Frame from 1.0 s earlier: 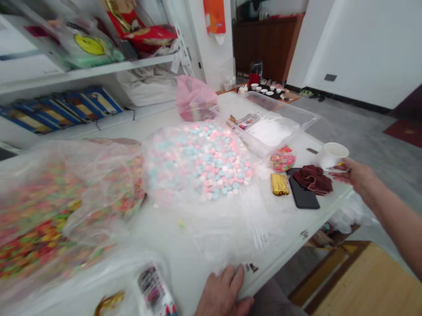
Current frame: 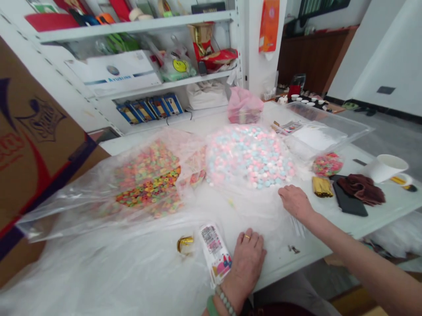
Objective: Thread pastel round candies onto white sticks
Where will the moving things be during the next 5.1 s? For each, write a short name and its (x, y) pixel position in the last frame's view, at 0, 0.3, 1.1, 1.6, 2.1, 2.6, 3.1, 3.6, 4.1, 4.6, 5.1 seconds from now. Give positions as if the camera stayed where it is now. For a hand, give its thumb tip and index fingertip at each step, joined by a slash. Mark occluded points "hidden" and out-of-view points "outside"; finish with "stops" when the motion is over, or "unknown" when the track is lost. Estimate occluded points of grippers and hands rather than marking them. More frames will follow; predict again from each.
clear plastic bag of pastel candies: (249, 162) (249, 162) (251, 165) (246, 171) (249, 167) (247, 162) (250, 163) (245, 165) (243, 154) stops
left hand: (262, 249)/(263, 239) (257, 237)/(254, 243) (226, 241)/(221, 228) (198, 231)/(197, 234) unknown
right hand: (283, 194)/(281, 197) (286, 196)/(282, 188) (239, 262)/(237, 264) (260, 235)/(255, 226) (254, 195)/(251, 198) (249, 176)/(246, 176) (231, 231)/(223, 234) (228, 218)/(222, 218) (232, 172)/(224, 155) (253, 161)/(248, 159) (245, 238)/(234, 233)

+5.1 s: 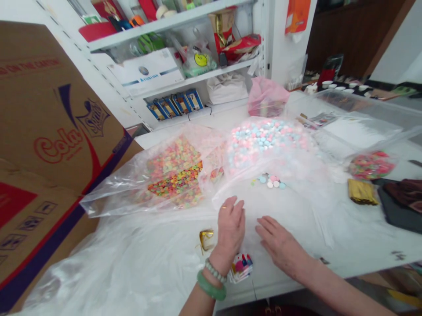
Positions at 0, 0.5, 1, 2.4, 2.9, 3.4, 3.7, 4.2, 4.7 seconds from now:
left hand: (237, 210)/(241, 201) (237, 218)/(238, 211) (251, 243)/(257, 244) (278, 257)/(280, 260) (277, 263)/(282, 257) (275, 264)/(282, 257) stops
right hand: (266, 237)/(255, 230) (277, 246)/(264, 239) (290, 255)/(278, 247) (343, 200)/(341, 191) (317, 210)/(319, 209) (307, 219)/(306, 221) (311, 219)/(312, 224) (324, 208)/(321, 206) (323, 207)/(324, 203)

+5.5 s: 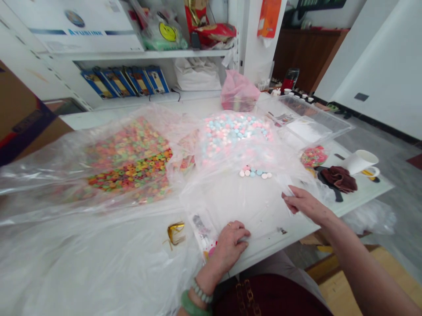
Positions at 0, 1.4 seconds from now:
bunch of white sticks: (288, 190) (240, 224)
left hand: (243, 245)/(252, 238) (236, 198)/(236, 208)
right hand: (286, 198)/(286, 201) (241, 231)/(242, 235)

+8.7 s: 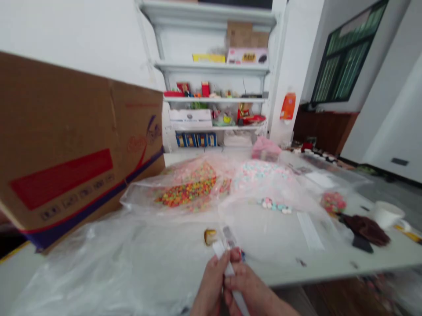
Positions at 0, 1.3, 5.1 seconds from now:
bunch of white sticks: (229, 274) (286, 224) (290, 224)
left hand: (231, 253)/(236, 257) (267, 206)/(265, 211) (240, 196)/(240, 197)
right hand: (219, 279)/(214, 288) (278, 221)/(276, 227) (283, 224)/(282, 229)

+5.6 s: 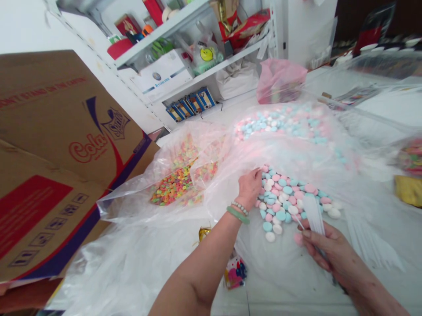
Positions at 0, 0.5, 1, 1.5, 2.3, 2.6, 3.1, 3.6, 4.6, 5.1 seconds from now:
bunch of white sticks: (316, 224) (319, 225) (312, 231) (269, 207) (264, 192) (251, 191) (282, 224) (318, 245) (320, 242) (318, 238)
single white stick: (301, 224) (301, 224) (297, 229) hidden hidden hidden (272, 229) (303, 235) (304, 232) (301, 229)
right hand: (303, 230)/(301, 232) (303, 230)/(302, 231) (298, 237)/(300, 236) (262, 221)/(265, 217) (253, 196)/(259, 192) (248, 198)/(249, 198) (272, 233)/(276, 231) (303, 242)/(305, 241) (305, 242)/(306, 240) (304, 238)/(303, 235)

